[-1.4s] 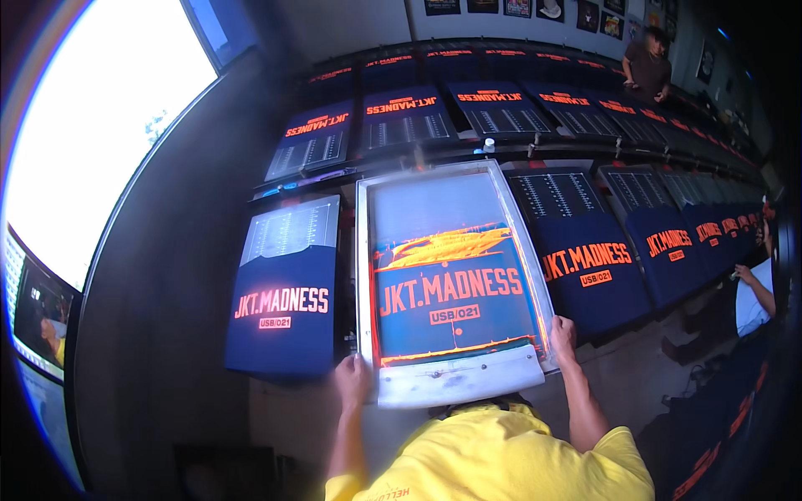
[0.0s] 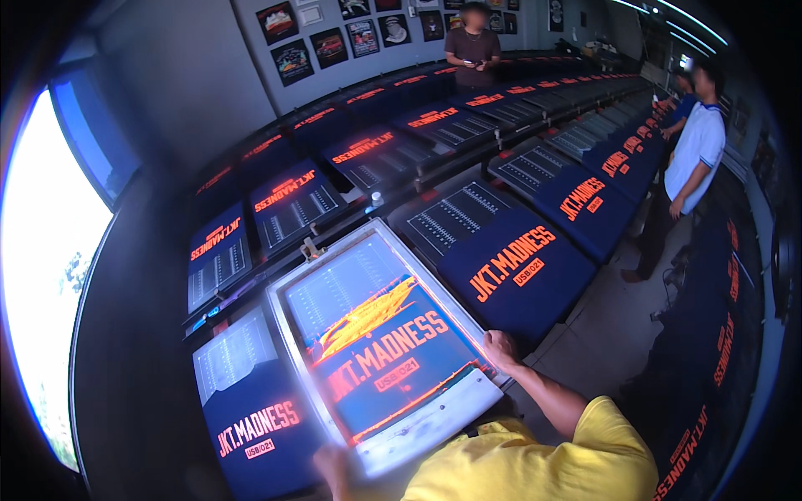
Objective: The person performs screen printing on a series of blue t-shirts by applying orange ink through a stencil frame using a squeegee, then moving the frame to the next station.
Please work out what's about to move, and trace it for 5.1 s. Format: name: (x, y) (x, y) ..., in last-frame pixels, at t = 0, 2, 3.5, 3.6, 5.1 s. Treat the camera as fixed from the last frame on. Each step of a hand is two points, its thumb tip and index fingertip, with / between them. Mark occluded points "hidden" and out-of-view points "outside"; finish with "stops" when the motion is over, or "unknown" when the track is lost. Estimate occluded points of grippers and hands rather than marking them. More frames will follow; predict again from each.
metal-handled squeegee: (426, 423) (427, 423) (366, 332) (369, 336) (423, 387)
left hand: (332, 440)/(338, 449) (391, 469)/(401, 474) (435, 439)/(447, 452) (435, 439)/(447, 452) (430, 444)/(440, 454)
right hand: (487, 334)/(488, 342) (470, 419)/(451, 404) (383, 333)/(375, 323) (386, 337)/(378, 328) (439, 378)/(432, 373)

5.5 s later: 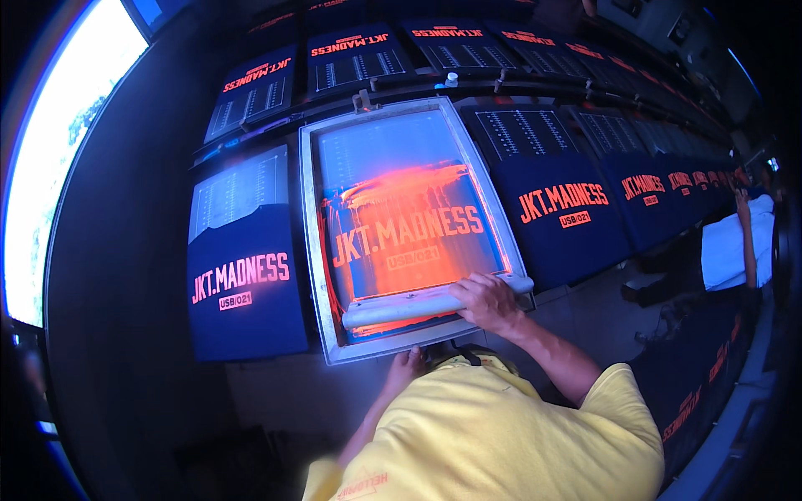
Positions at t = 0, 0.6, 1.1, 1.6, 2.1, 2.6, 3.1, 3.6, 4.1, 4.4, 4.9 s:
metal-handled squeegee: (435, 302) (406, 189) (417, 221) (435, 317) (436, 324) (437, 323) (437, 323) (435, 321) (429, 293) stops
left hand: (417, 344)/(422, 360) (415, 349)/(420, 363) (417, 351)/(424, 363) (417, 346)/(424, 355) (424, 351)/(426, 358) (316, 330)/(314, 322) (318, 325)/(317, 319) (336, 341)/(324, 326) (355, 322)/(362, 310) (353, 320)/(359, 307) (358, 324)/(365, 311)
right hand: (464, 301)/(460, 296) (428, 190)/(426, 179) (437, 218)/(437, 210) (463, 320)/(457, 309) (452, 346)/(454, 316) (520, 266)/(521, 258) (518, 264)/(518, 260) (508, 302)/(509, 280) (502, 285)/(498, 273) (504, 291)/(503, 281) (506, 292)/(502, 285)

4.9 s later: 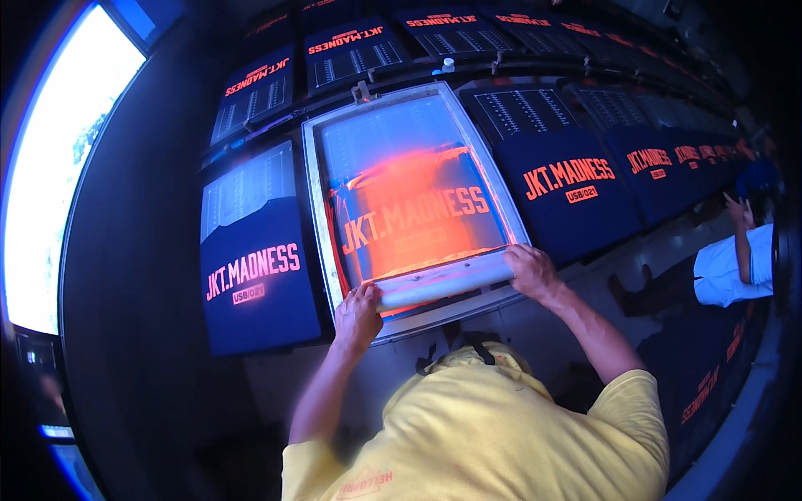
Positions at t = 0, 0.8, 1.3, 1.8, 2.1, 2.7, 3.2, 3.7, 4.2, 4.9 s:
metal-handled squeegee: (444, 278) (429, 231) (411, 189) (434, 289) (431, 290) (404, 198) (410, 203) (438, 299) (440, 300) (444, 307)
left hand: (370, 309)/(376, 295) (360, 252)/(364, 241) (345, 216)/(350, 206) (360, 322)/(365, 306) (363, 308)/(363, 298) (333, 217)/(339, 208) (332, 232)/(337, 221) (368, 334)/(375, 315) (381, 337)/(363, 308) (332, 301)/(332, 301)
right hand: (517, 271)/(512, 264) (494, 207)/(490, 201) (477, 169)/(473, 164) (507, 270)/(499, 263) (502, 265)/(496, 258) (465, 176)/(459, 171) (484, 184)/(479, 179) (505, 292)/(502, 280) (508, 282)/(515, 261) (527, 235)/(527, 232)

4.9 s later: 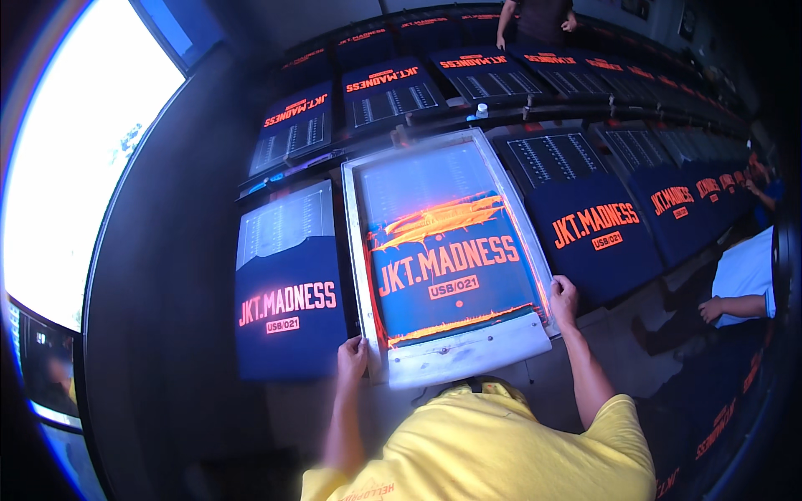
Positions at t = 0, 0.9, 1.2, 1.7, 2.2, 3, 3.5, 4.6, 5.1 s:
aluminium screen printing frame: (444, 247) (442, 249) (422, 252) (320, 280) (314, 272) (341, 271) (318, 270) (283, 276) (283, 276)
sliding glass window pane: (45, 367) (45, 367) (45, 367) (45, 367) (45, 367) (45, 367) (45, 367) (58, 341) (58, 346)
left hand: (364, 338)/(363, 338) (360, 332)/(363, 333) (337, 346)/(340, 345) (269, 346)/(274, 345) (268, 326)/(273, 327) (293, 322)/(297, 323) (268, 327)/(270, 325) (130, 428)/(118, 427) (137, 423)/(122, 422)
right hand: (554, 281)/(553, 278) (557, 277)/(556, 291) (550, 289)/(547, 302) (435, 319)/(437, 330) (401, 307)/(406, 318) (410, 305)/(414, 313) (406, 300)/(410, 294) (101, 281)/(104, 267) (87, 298)/(96, 293)

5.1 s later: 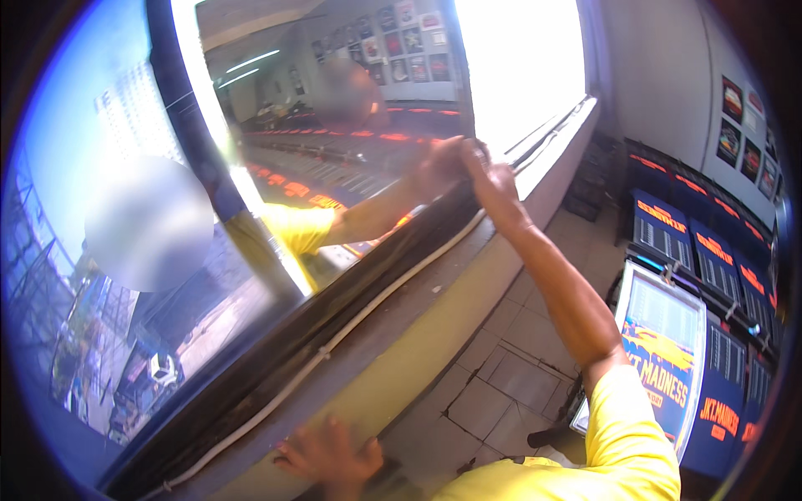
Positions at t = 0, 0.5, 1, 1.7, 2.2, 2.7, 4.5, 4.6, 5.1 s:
metal-handled squeegee: (586, 420) (586, 420) (586, 420) (586, 420) (586, 420) (586, 420) (655, 347) stops
sliding glass window pane: (345, 132) (407, 207) (509, 282) stops
left hand: (368, 438)/(324, 415) (334, 442)/(300, 424) (489, 415)/(492, 397) (573, 397)/(565, 401) (574, 395)/(567, 400) (572, 389)/(567, 398) (606, 454)/(595, 472) stops
right hand: (459, 153)/(459, 164) (478, 264)/(475, 217) (683, 379)/(684, 372) (674, 450)/(675, 446) (671, 448)/(672, 444) (673, 441)/(675, 436) (670, 356)/(675, 346) stops

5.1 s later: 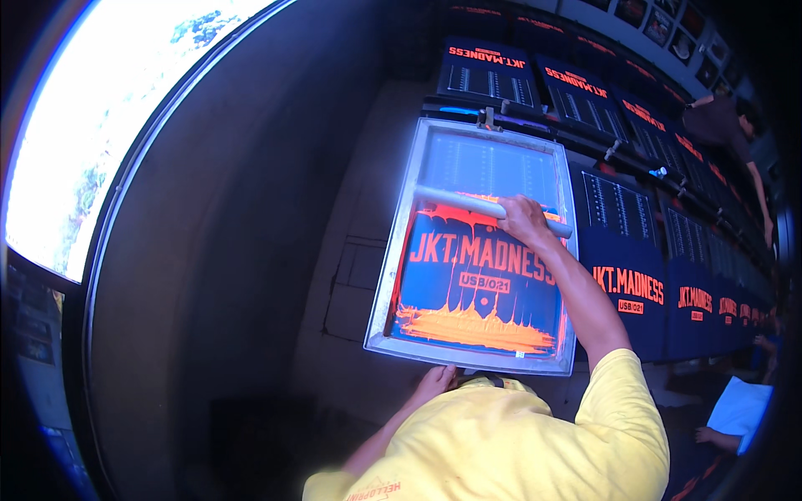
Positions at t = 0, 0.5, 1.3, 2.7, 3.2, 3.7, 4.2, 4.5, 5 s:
metal-handled squeegee: (490, 210) (481, 303) (498, 223) (463, 346) (471, 349) (471, 349) (472, 345) (476, 333) (477, 336)
left hand: (453, 363)/(452, 381) (451, 363)/(451, 377) (448, 362)/(447, 381) (425, 380)/(421, 382) (365, 297)/(362, 291) (368, 299)/(367, 296) (397, 349)/(396, 326) (403, 339)/(416, 322) (405, 330)/(418, 317)
right hand: (501, 220)/(502, 207) (497, 310)/(501, 302) (516, 227)/(516, 220) (530, 340)/(541, 326) (567, 325)/(567, 319) (567, 324)/(567, 320) (536, 372)/(547, 341) (544, 358)/(543, 337) (546, 357)/(547, 348)

